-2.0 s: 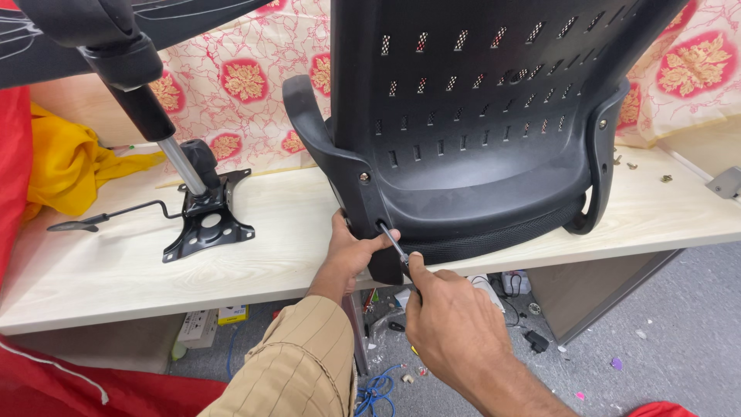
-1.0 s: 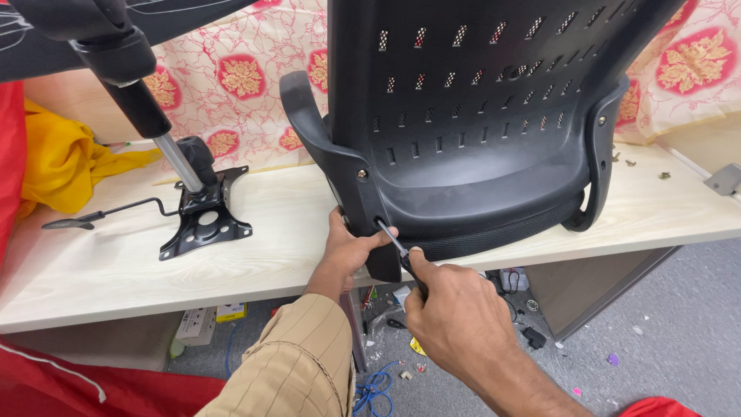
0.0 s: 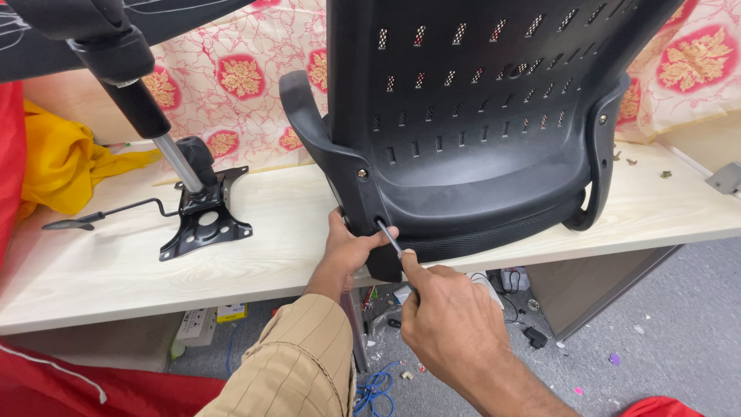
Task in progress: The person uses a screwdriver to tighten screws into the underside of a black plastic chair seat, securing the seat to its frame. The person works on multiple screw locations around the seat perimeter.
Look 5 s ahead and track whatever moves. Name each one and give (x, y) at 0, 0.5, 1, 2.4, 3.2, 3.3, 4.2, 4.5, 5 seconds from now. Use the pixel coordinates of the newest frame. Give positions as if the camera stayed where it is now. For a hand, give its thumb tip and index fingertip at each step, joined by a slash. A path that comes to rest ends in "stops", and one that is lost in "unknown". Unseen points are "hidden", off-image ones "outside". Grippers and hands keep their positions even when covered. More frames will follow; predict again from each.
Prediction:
black-handled screwdriver: (409, 265) (419, 278) (412, 267) (418, 279) (417, 275) (420, 276) (418, 276) (421, 277) (407, 276)
right hand: (418, 292)/(419, 250) (440, 269)/(407, 272) (420, 291)/(416, 252) (447, 279)/(417, 275) (422, 267)/(422, 254) (431, 267)/(419, 258) (419, 270)/(418, 255) (427, 259)/(402, 269) (415, 293)/(414, 262)

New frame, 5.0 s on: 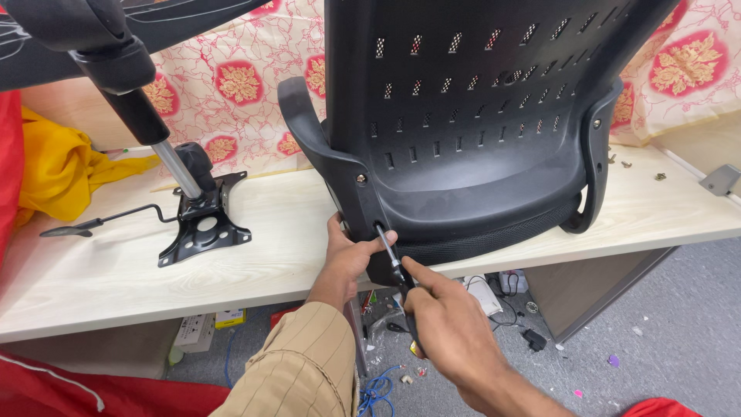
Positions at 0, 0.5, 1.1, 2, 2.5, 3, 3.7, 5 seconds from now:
black-handled screwdriver: (405, 283) (413, 289) (416, 286) (416, 281) (414, 282) (414, 287) (412, 281) (421, 290)
right hand: (413, 301)/(412, 269) (423, 275)/(402, 292) (414, 288)/(419, 262) (414, 289)/(413, 251) (407, 299)/(400, 280) (416, 287)/(412, 265) (417, 300)/(421, 255) (438, 299)/(426, 289)

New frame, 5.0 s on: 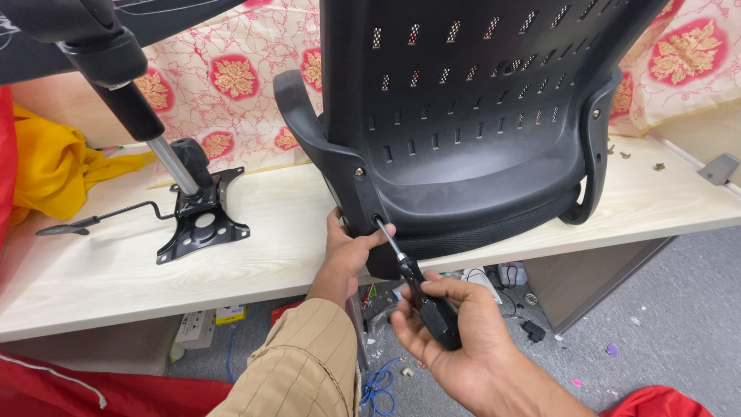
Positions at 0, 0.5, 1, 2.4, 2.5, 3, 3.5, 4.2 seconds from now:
black-handled screwdriver: (418, 285) (419, 277) (412, 286) (412, 276) (414, 277) (419, 284) (446, 265) (355, 253)
left hand: (393, 231)/(347, 207) (394, 232)/(346, 208) (393, 230)/(346, 207) (394, 231)/(348, 208) (394, 232)/(347, 209) (396, 231)/(357, 207) (380, 220)/(331, 211) (376, 214)/(339, 205)
right hand: (435, 293)/(424, 284) (423, 304)/(424, 256) (434, 290)/(397, 293) (421, 301)/(426, 258) (415, 296)/(426, 251) (424, 266)/(410, 272) (445, 292)/(456, 259) (406, 240)/(390, 211)

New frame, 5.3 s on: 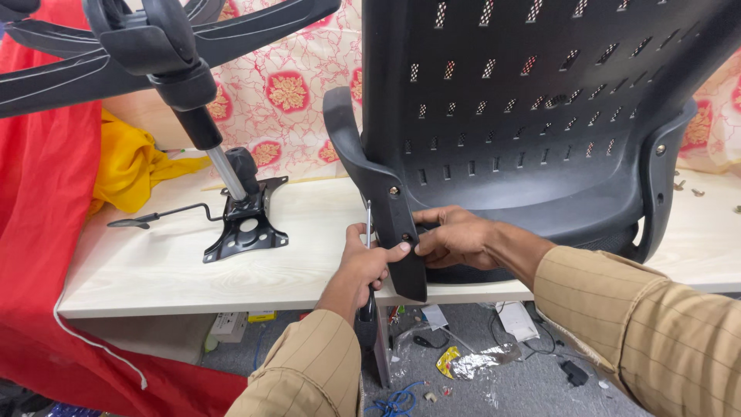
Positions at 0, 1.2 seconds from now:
black-handled screwdriver: (368, 284) (385, 262)
left hand: (407, 247)/(370, 229) (409, 244)/(401, 244)

